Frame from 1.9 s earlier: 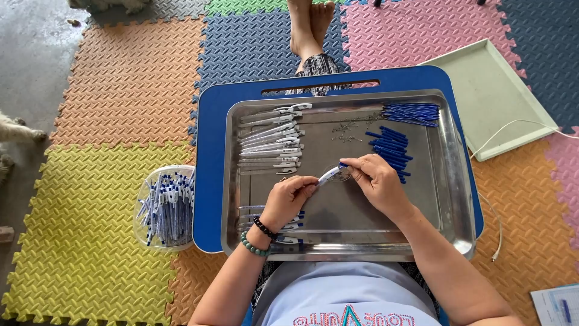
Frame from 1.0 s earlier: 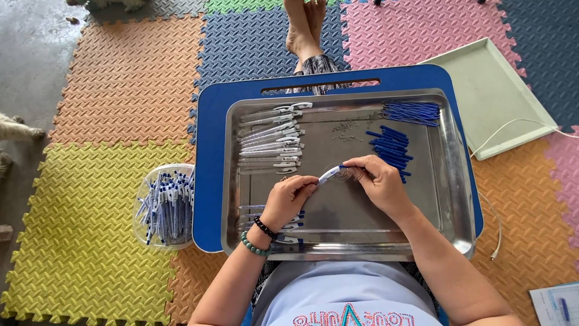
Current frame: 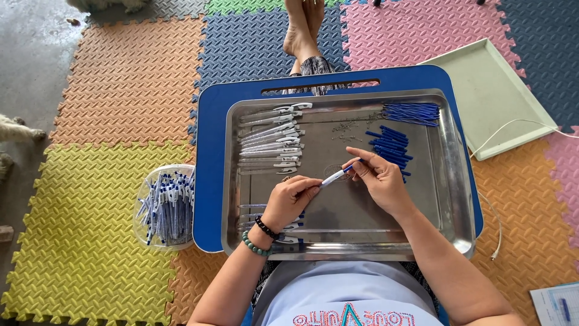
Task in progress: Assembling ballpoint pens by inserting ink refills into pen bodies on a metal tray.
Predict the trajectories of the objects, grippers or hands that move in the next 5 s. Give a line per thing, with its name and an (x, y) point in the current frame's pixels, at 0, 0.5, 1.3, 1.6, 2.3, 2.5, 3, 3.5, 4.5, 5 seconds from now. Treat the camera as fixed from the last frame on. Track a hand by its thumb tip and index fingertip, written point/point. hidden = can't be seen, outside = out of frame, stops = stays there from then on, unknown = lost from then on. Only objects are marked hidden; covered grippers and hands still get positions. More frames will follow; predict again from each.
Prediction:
white pen barrel with clip: (326, 182) (327, 183) (327, 182) (327, 181) (327, 185) (327, 185) (327, 186) (325, 185) (274, 201) (268, 202)
left hand: (318, 188)/(323, 182) (318, 189)/(324, 183) (318, 188)/(324, 182) (317, 187)/(323, 182) (317, 190)/(323, 186) (318, 190)/(323, 186) (318, 191)/(323, 187) (317, 190)/(323, 184) (265, 200)/(272, 201) (265, 167)/(268, 158)
right hand: (354, 164)/(348, 151) (351, 165)/(349, 159) (356, 164)/(351, 162) (354, 165)/(349, 165) (349, 173)/(346, 175) (348, 173)/(345, 176) (349, 172)/(346, 178) (348, 173)/(345, 174) (367, 141)/(368, 138) (347, 137)/(349, 135)

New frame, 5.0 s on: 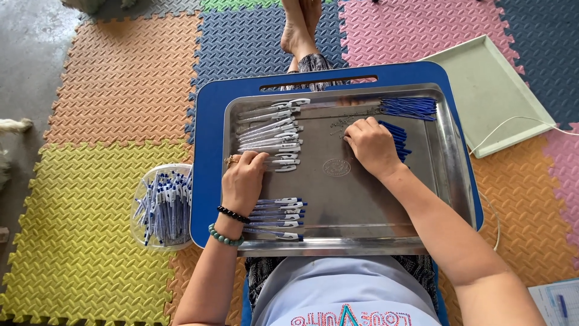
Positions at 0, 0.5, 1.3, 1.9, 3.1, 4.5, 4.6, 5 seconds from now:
white pen barrel with clip: (271, 168) (270, 172) (316, 172) (316, 172) (319, 171) (302, 161) stops
left hand: (264, 166)/(267, 157) (266, 164)/(267, 161) (317, 178)/(318, 165) (316, 178)/(317, 165) (318, 181)/(320, 166) (303, 168)/(301, 153) stops
right hand: (347, 136)/(349, 134) (352, 139)/(348, 137) (352, 144)/(353, 140) (355, 141)/(356, 139) (348, 147)/(351, 143) (313, 220)/(320, 215) (321, 215)/(326, 209) (407, 121)/(407, 116)

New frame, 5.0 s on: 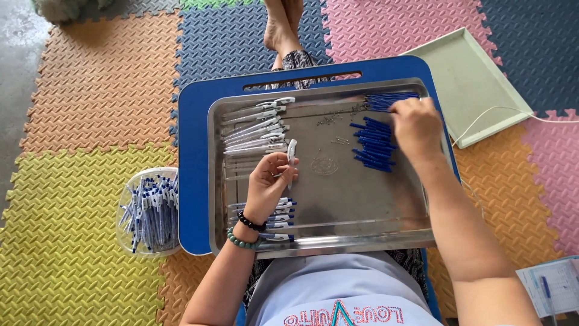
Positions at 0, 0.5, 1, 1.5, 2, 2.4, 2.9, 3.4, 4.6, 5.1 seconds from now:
white pen barrel with clip: (290, 161) (295, 162) (298, 163) (303, 164) (306, 168) (309, 171) (309, 172) (304, 167) (309, 171) (308, 171)
blue ink refill: hidden (389, 112) (385, 114) (339, 140) (340, 145) (333, 144) (324, 153) hidden hidden hidden
blue pen plunger: hidden hidden hidden hidden hidden hidden hidden (369, 159) (337, 146) (333, 151)
left hand: (292, 169)/(288, 155) (297, 172)/(294, 156) (300, 173)/(297, 157) (301, 175)/(301, 159) (304, 176)/(306, 163) (304, 178)/(309, 166) (304, 181)/(308, 167) (301, 176)/(302, 160) (304, 180)/(309, 168) (302, 181)/(306, 169)
right hand: (392, 116)/(392, 112) (405, 116)/(407, 113) (400, 119)/(404, 116) (357, 137)/(355, 135) (356, 136)/(356, 136) (340, 132)/(340, 132) (333, 133)/(335, 132) (372, 163)/(374, 158) (336, 148)/(341, 136) (340, 143)/(336, 145)

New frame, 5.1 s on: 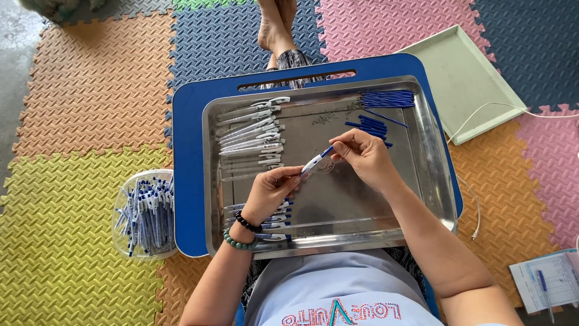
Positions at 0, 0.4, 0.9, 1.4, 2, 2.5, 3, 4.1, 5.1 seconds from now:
white pen barrel with clip: (304, 170) (305, 170) (305, 172) (307, 173) (282, 166) (251, 188) stops
white pen barrel with clip: hidden (252, 175) (252, 175) (252, 175) (252, 175) (252, 175) (255, 173) (310, 173) (304, 170)
blue ink refill: (385, 118) (385, 118) (385, 118) (385, 118) (385, 118) (385, 118) (385, 118) (385, 118) (344, 139)
left hand: (298, 180)/(302, 168) (297, 178)/(302, 168) (297, 179)/(302, 170) (297, 179)/(303, 171) (274, 174)/(282, 161) (250, 188)/(256, 185) (252, 178)/(254, 172) (305, 183)/(310, 177) (300, 178)/(303, 171)
right hand: (335, 142)/(331, 143) (330, 154)/(326, 155) (328, 158)/(325, 163) (329, 160)/(328, 167) (324, 171)/(323, 168) (305, 225)/(308, 219) (318, 152)/(318, 145) (322, 155)/(324, 149) (359, 135)/(360, 136)

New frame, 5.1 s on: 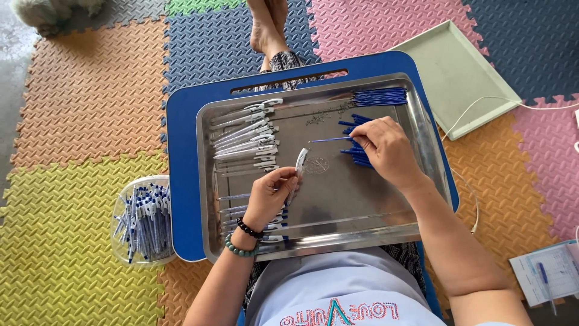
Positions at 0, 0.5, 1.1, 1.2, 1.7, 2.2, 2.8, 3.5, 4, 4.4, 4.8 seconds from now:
white pen barrel with clip: (298, 171) (304, 179) (301, 175) (302, 175) (303, 177) (307, 179) (306, 176) (307, 176) (308, 179) (306, 181) (304, 176)
blue pen plunger: hidden hidden (347, 150) (344, 149) (322, 156) (336, 151) (330, 154) (327, 161) hidden hidden hidden
left hand: (295, 180)/(298, 172) (300, 187)/(303, 179) (300, 184)/(303, 176) (299, 184)/(302, 176) (300, 184)/(304, 176) (305, 186)/(308, 178) (300, 182)/(304, 176) (299, 183)/(304, 176) (301, 184)/(306, 177) (299, 184)/(306, 178) (295, 180)/(301, 174)
right hand: (352, 135)/(353, 136) (352, 131)/(360, 118) (347, 154)/(348, 149) (346, 152)/(347, 147) (327, 155)/(323, 156) (327, 154)/(337, 145) (339, 145)/(336, 144) (330, 155)/(327, 160) (326, 159)/(324, 163) (326, 160)/(323, 165) (325, 159)/(320, 161)

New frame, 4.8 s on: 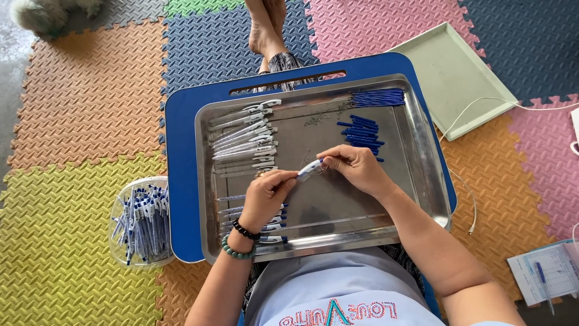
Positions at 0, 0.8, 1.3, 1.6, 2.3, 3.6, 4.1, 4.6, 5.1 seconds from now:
white pen barrel with clip: (301, 174) (250, 192) (231, 200) stops
white pen barrel with clip: (251, 171) (251, 171) (252, 173) (281, 166) (300, 171) (300, 173) (296, 170) (296, 171) (290, 166)
blue ink refill: hidden hidden hidden hidden hidden hidden hidden (371, 115) (337, 137)
left hand: (294, 180)/(300, 174) (244, 189)/(251, 190) (251, 177)/(250, 171) (281, 173)/(282, 161) (299, 178)/(303, 165) (298, 179)/(303, 167) (295, 176)/(298, 164) (295, 174)/(298, 164) (290, 173)/(292, 161)
right hand: (323, 159)/(319, 161) (327, 161)/(327, 160) (327, 156)/(325, 154) (328, 151)/(321, 147) (325, 156)/(322, 155) (322, 162)/(319, 154) (387, 107)/(383, 100) (380, 120)/(384, 116) (356, 129)/(352, 132)

